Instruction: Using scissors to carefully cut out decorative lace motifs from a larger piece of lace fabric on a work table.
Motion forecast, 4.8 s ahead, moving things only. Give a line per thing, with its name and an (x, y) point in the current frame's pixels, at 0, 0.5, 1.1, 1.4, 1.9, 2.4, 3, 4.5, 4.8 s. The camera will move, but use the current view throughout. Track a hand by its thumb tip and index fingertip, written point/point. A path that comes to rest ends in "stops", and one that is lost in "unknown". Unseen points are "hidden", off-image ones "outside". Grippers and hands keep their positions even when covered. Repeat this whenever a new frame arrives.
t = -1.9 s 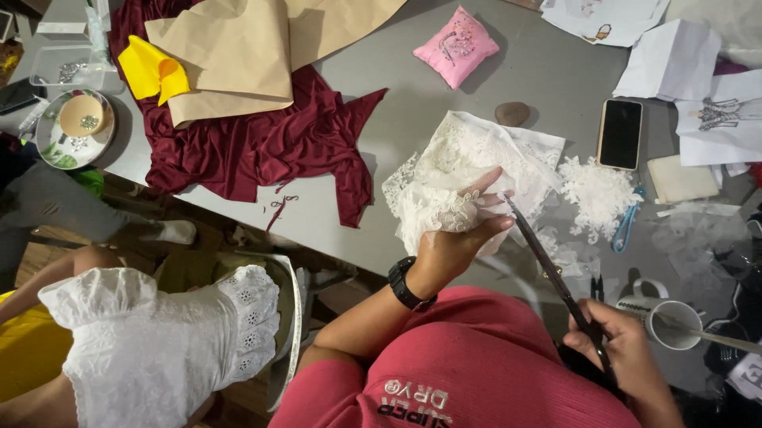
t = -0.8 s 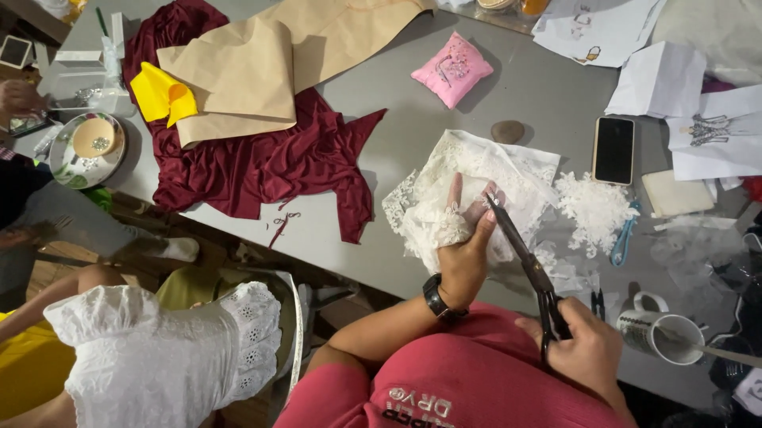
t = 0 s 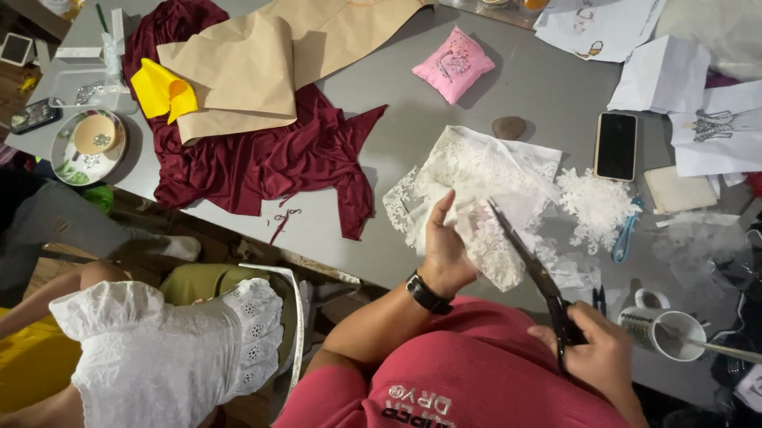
large black scissors: (539, 275) (575, 274) (553, 276) (551, 282) (562, 290) (551, 284) (539, 280) (561, 289) (566, 289)
sheer white lace piece: (482, 231) (502, 233) (477, 233) (479, 244) (454, 227) (435, 225) (437, 227) (445, 211) (450, 211)
left hand: (453, 191)/(489, 200) (492, 228)/(513, 220) (460, 211)/(479, 215) (471, 208)/(501, 219) (485, 239)/(487, 242) (493, 229)/(478, 185) (491, 222)/(466, 180) (499, 231)/(493, 183) (503, 238)/(506, 188)
right hand: (531, 325)/(575, 339) (561, 333)/(607, 344) (538, 327)/(582, 330) (541, 335)/(587, 334) (553, 344)/(598, 343) (547, 344)/(591, 349) (530, 336)/(560, 347) (574, 353)/(579, 351) (588, 357)/(590, 348)

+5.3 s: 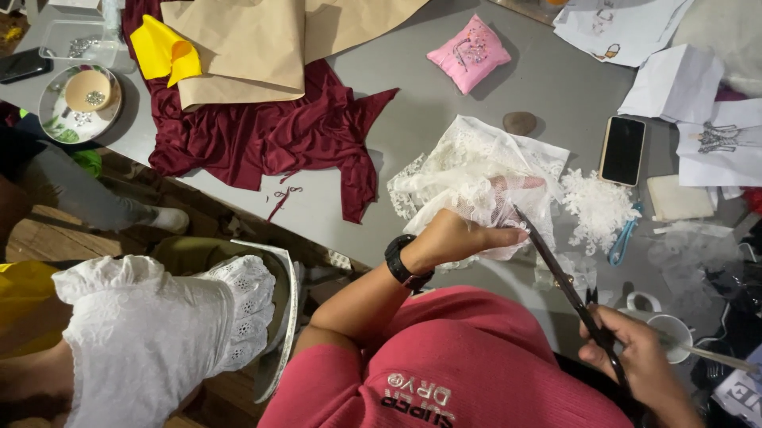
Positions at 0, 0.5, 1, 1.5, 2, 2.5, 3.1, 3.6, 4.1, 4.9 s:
large black scissors: (566, 284) (563, 285) (556, 283) (556, 282) (557, 283) (569, 284) (545, 276) (546, 281) (551, 279) (546, 271)
left hand: (525, 234)/(533, 184) (524, 234)/(527, 184) (521, 233)/(531, 177) (523, 231)/(528, 178) (524, 234)/(535, 178) (513, 228)/(503, 219) (506, 214)/(497, 176) (509, 228)/(509, 181) (503, 231)/(501, 214) (506, 209)/(490, 158)
right hand: (577, 347)/(585, 341) (573, 349)/(585, 341) (567, 347)/(574, 342) (563, 346)/(571, 345) (566, 347)/(572, 348) (583, 349)/(586, 349) (554, 341)/(559, 343) (562, 344)/(557, 333) (569, 343)/(572, 338) (557, 337)/(558, 333)

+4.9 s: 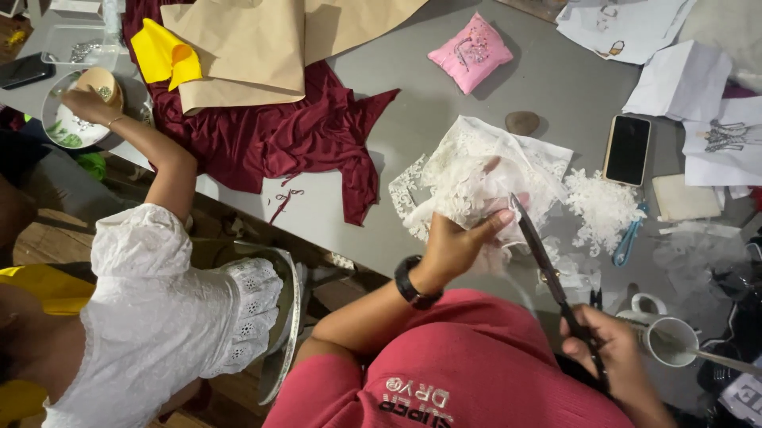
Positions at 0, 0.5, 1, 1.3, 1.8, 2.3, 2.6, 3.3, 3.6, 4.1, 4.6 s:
large black scissors: (550, 275) (546, 272) (546, 272) (552, 272) (569, 279) (578, 283) (555, 258) (534, 258) (520, 262) stops
sheer white lace piece: (467, 199) (471, 199) (472, 202) (472, 201) (473, 197) (476, 218) (476, 211) (465, 206) (446, 195) (456, 195) (451, 190)
left hand: (509, 215)/(492, 163) (515, 219)/(505, 186) (519, 224)/(491, 168) (517, 226)/(494, 168) (509, 232)/(510, 173) (485, 221)/(489, 198) (432, 171)/(463, 165) (434, 205)/(447, 223) (463, 192)/(461, 197) (468, 193)/(468, 199) (443, 175)/(457, 159)
right hand: (562, 343)/(563, 338) (556, 338)/(555, 339) (555, 336)/(550, 337) (568, 341)/(563, 341) (589, 348)/(594, 347) (602, 351)/(610, 349) (549, 321)/(554, 320) (525, 310)/(533, 318) (513, 313)/(526, 326) stops

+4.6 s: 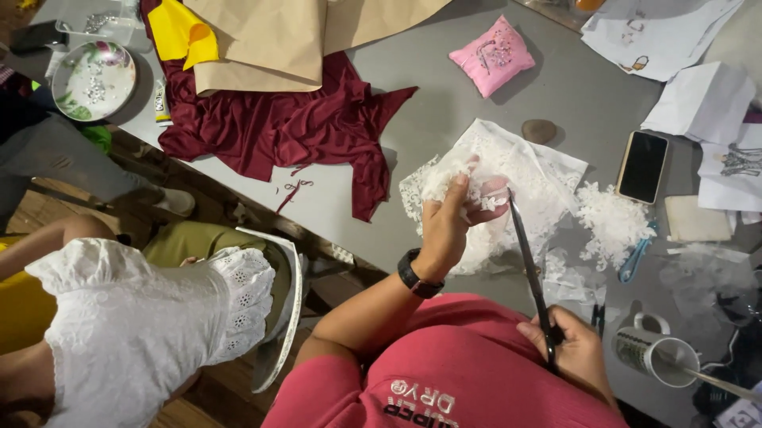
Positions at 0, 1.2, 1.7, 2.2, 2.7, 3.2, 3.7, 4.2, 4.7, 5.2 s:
sheer white lace piece: (473, 194) (467, 208) (473, 202) (468, 199) (467, 200) (474, 209) (475, 211) (470, 218) (478, 224) (476, 226)
left hand: (468, 177)/(480, 162) (498, 227)/(484, 176) (495, 235)/(492, 194) (491, 233)/(466, 168) (488, 235)/(459, 158) (490, 236)/(460, 150) (490, 234)/(464, 150) (493, 231)/(485, 178) (498, 236)/(481, 179) (497, 237)/(481, 180)
right hand: (523, 324)/(537, 338) (565, 336)/(555, 337) (578, 341)/(548, 341) (566, 333)/(545, 333) (570, 335)/(553, 334) (576, 342)/(574, 340) (566, 339)/(576, 344) (560, 342)/(558, 346) (557, 348)/(554, 350) (559, 350)/(560, 354)

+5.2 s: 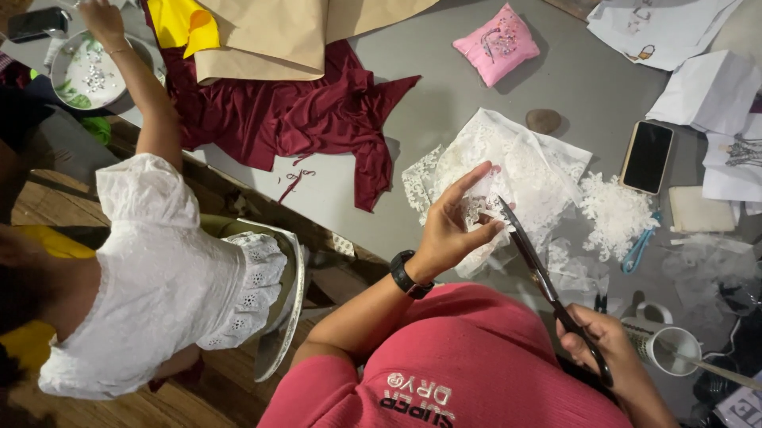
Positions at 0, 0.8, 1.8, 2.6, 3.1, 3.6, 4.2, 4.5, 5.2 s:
large black scissors: (542, 275) (542, 274) (551, 277) (546, 272) (552, 274) (525, 309) (566, 284) (571, 279) (580, 287)
sheer white lace piece: (481, 214) (482, 211) (485, 210) (484, 209) (473, 221) (467, 241) (486, 213) (480, 208) (480, 220)
left hand: (502, 225)/(487, 168) (501, 227)/(492, 168) (508, 228)/(502, 165) (506, 229)/(502, 165) (428, 188)/(438, 191) (472, 219)/(474, 250) (500, 223)/(518, 212) (491, 233)/(492, 226) (494, 225)/(520, 198)
right hand: (562, 339)/(564, 343) (569, 338)/(565, 337) (579, 341)/(574, 339) (570, 337)/(573, 337) (547, 334)/(579, 331) (573, 358)/(588, 347) (578, 340)/(621, 334) (584, 331)/(631, 335) (580, 350)/(627, 342)

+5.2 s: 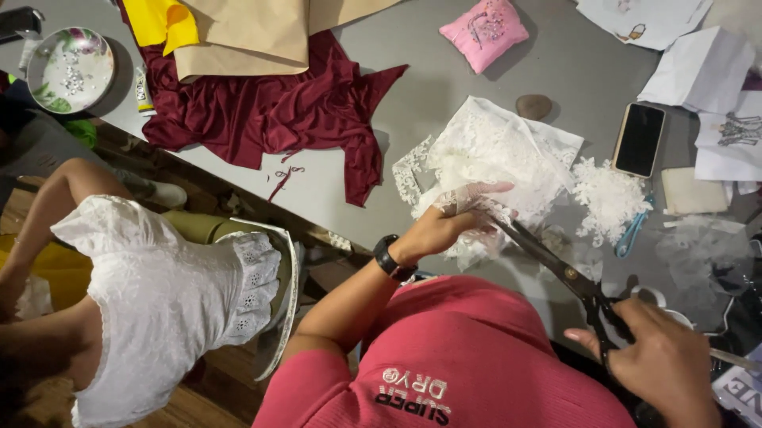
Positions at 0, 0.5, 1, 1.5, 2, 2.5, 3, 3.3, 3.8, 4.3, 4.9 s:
large black scissors: (570, 275) (557, 269) (554, 265) (540, 267) (529, 267) (523, 261) (524, 258) (531, 264) (544, 271) (548, 272) (551, 275)
sheer white lace piece: (467, 212) (457, 206) (455, 205) (453, 205) (451, 204) (450, 197) (450, 193) (453, 195) (472, 205) (474, 209) (471, 213)
left hand: (481, 216)/(507, 187) (493, 213)/(493, 179) (497, 218)/(495, 181) (493, 209)/(485, 176) (491, 208)/(477, 172) (498, 208)/(483, 172) (497, 208)/(482, 171) (497, 213)/(486, 172) (498, 227)/(505, 179) (498, 233)/(508, 188) (495, 237)/(507, 191)
right hand: (571, 337)/(618, 327) (554, 326)/(591, 327) (551, 322)/(590, 324) (534, 323)/(573, 331) (523, 320)/(548, 332) (527, 318)/(533, 328) (528, 320)/(534, 327) (541, 324)/(543, 326) (569, 333)/(563, 330) (568, 331)/(575, 330) (570, 336)/(584, 337)

